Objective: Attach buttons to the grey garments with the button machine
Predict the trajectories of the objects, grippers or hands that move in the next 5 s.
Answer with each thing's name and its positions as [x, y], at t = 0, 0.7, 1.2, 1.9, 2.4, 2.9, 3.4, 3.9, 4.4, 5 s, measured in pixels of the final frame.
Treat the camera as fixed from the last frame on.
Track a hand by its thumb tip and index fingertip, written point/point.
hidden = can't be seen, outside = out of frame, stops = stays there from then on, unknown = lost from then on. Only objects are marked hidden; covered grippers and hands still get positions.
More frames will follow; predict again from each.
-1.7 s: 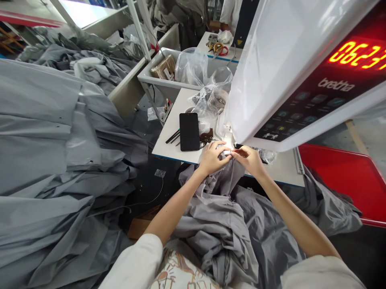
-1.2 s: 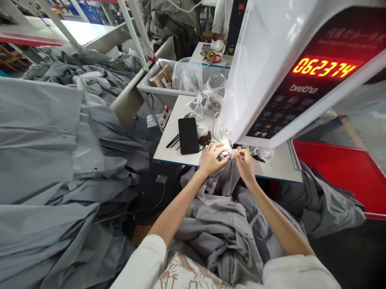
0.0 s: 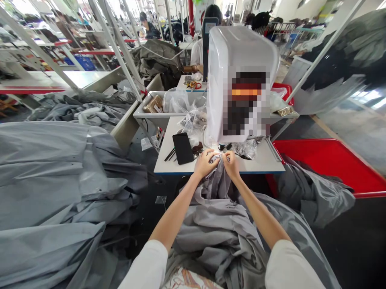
grey garment: [218, 223] [217, 221] [220, 216] [224, 220] [224, 216] [224, 215] [224, 214] [225, 210] stops
left hand: [218, 160]/[218, 155] [218, 160]/[216, 152] [215, 152]/[211, 157] [219, 173]/[215, 171] [216, 174]/[205, 181] [210, 166]/[208, 174] [210, 165]/[206, 173] [214, 164]/[211, 173] [220, 162]/[213, 168] [214, 153]/[214, 154]
right hand: [223, 154]/[225, 156] [225, 153]/[225, 157] [229, 154]/[227, 156] [219, 169]/[217, 172] [250, 132]/[248, 133] unknown

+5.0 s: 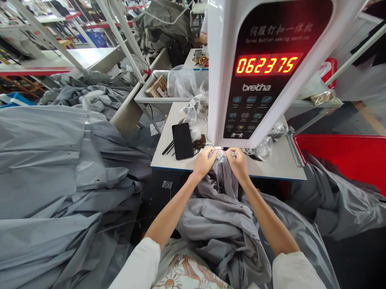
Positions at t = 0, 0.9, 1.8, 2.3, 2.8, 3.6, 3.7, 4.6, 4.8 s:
left hand: [217, 152]/[218, 152] [223, 158]/[221, 153] stops
right hand: [227, 151]/[227, 152] [227, 153]/[227, 155] [262, 149]/[258, 148] [262, 150]/[258, 150] [263, 146]/[264, 148] [266, 149]/[263, 149] [265, 149]/[262, 150] [267, 150]/[265, 150] [262, 153]/[259, 152]

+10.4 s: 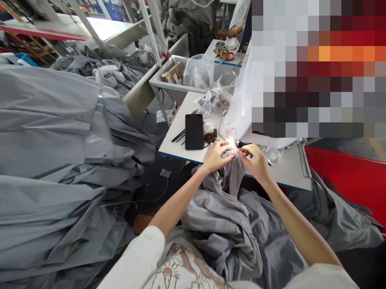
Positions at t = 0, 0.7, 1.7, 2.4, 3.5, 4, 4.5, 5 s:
right hand: [238, 152]/[237, 152] [236, 153]/[234, 158] [238, 156]/[233, 153] [235, 152]/[235, 153] [234, 152]/[234, 152] [234, 152]/[235, 152] [245, 147]/[246, 149] [259, 150]/[256, 146]

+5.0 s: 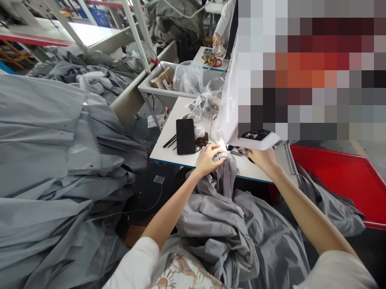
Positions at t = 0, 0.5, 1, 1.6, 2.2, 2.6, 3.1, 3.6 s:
grey garment: [213, 222] [214, 221] [214, 220] [214, 221] [214, 220] [214, 220] [214, 225] [212, 230]
right hand: [249, 151]/[246, 148] [249, 149]/[248, 150] [246, 150]/[246, 152] [227, 153]/[228, 157] [227, 153]/[230, 156] [226, 155]/[226, 155] [233, 152]/[232, 153] [231, 154]/[230, 156]

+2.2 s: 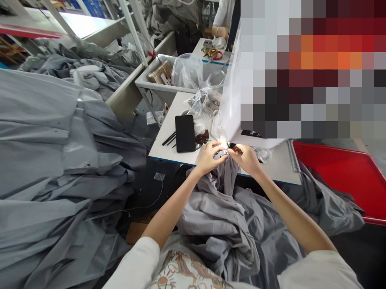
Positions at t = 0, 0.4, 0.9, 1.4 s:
grey garment: [215, 219] [215, 219] [216, 224] [213, 228]

